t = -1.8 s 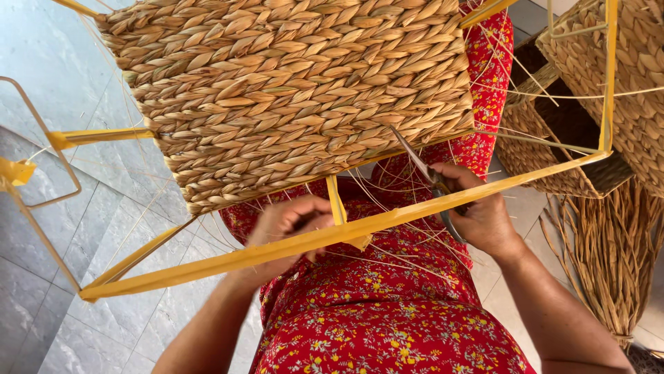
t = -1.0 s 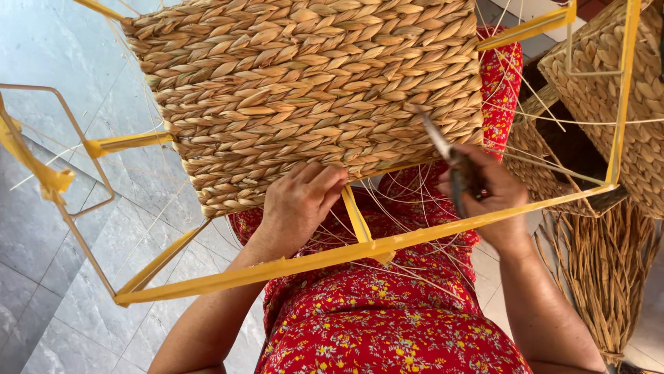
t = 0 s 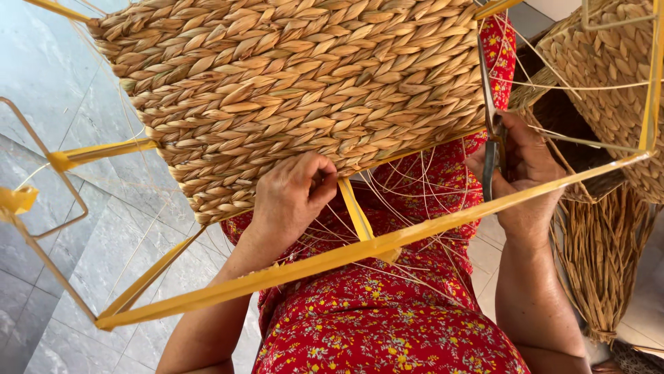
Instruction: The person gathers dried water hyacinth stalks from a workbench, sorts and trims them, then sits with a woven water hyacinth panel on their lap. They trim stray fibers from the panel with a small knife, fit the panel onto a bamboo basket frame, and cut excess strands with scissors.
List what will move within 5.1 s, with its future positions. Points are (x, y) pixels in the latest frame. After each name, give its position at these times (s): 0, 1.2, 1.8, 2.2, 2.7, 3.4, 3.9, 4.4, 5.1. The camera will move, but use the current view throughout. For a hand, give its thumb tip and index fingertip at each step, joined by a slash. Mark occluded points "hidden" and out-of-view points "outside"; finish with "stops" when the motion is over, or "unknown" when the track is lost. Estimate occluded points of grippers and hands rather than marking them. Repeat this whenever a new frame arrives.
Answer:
woven water hyacinth panel in yellow basket frame: (301, 96) (306, 90) (301, 85) (296, 86) (297, 85) (291, 95) (288, 101) (286, 95) (283, 100)
black-handled scissors: (492, 133) (402, 181) (469, 155) (458, 158) (466, 161) (441, 199) (439, 199) (427, 187) (459, 185)
left hand: (334, 173)/(325, 169) (332, 167)/(330, 166) (398, 102)/(388, 94) (417, 109)/(413, 103) (393, 88)/(388, 93) (377, 143)/(370, 140) (376, 154)/(370, 149) (372, 159)/(371, 146) (404, 129)/(393, 128)
right hand: (471, 161)/(506, 118) (429, 207)/(411, 164) (461, 186)/(481, 143) (462, 194)/(471, 145) (455, 194)/(477, 149) (460, 232)/(448, 184) (455, 237)/(444, 182) (439, 214)/(434, 173) (470, 222)/(468, 175)

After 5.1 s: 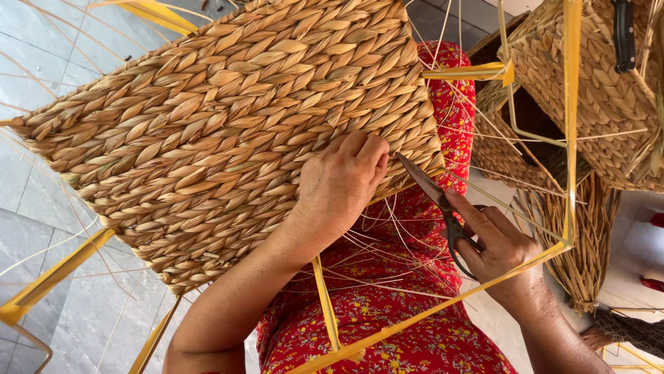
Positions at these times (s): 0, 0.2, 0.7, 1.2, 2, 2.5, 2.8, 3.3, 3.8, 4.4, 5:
woven water hyacinth panel in yellow basket frame: (254, 137) (252, 138) (245, 135) (248, 135) (256, 134) (263, 133) (259, 131) (267, 134) (268, 134) (263, 134) (262, 133)
black-handled scissors: (444, 202) (446, 202) (429, 191) (465, 188) (460, 217) (468, 216) (454, 208) (482, 230) (399, 183) (379, 175) (406, 173)
left hand: (384, 154)/(373, 154) (383, 146)/(374, 151) (373, 141)/(369, 148) (370, 162)/(383, 139) (386, 175)/(385, 172) (393, 168)/(391, 169) (392, 168)/(386, 168) (392, 183)/(383, 180) (329, 141)/(319, 140) (320, 146)/(316, 143) (306, 127)/(299, 129)
right hand: (459, 237)/(453, 192) (461, 240)/(453, 193) (441, 235)/(436, 182) (477, 230)/(482, 182) (476, 247)/(471, 209) (484, 250)/(479, 209) (476, 250)/(469, 205) (491, 264)/(490, 214) (416, 216)/(410, 171) (402, 210)/(390, 165) (419, 216)/(413, 163)

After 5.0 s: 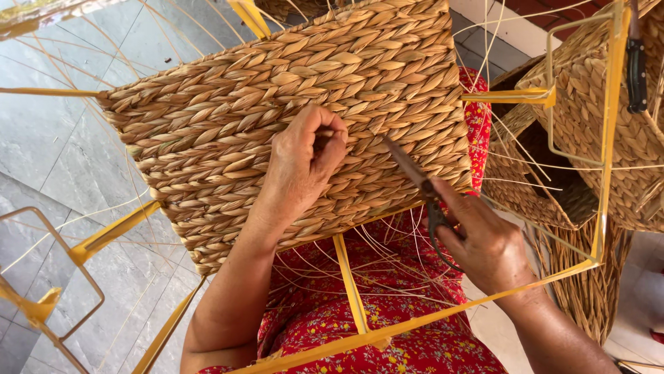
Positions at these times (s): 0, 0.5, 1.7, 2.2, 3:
black-handled scissors: (427, 188) (426, 182) (413, 181) (435, 169) (426, 158)
left hand: (343, 134)/(337, 136) (364, 129)/(357, 124) (361, 145)/(358, 142) (396, 105)/(389, 105) (397, 103)/(386, 98)
right hand: (435, 231)/(436, 179) (439, 230)/(435, 172) (426, 226)/(426, 175) (435, 212)/(447, 161) (428, 203)/(439, 153)

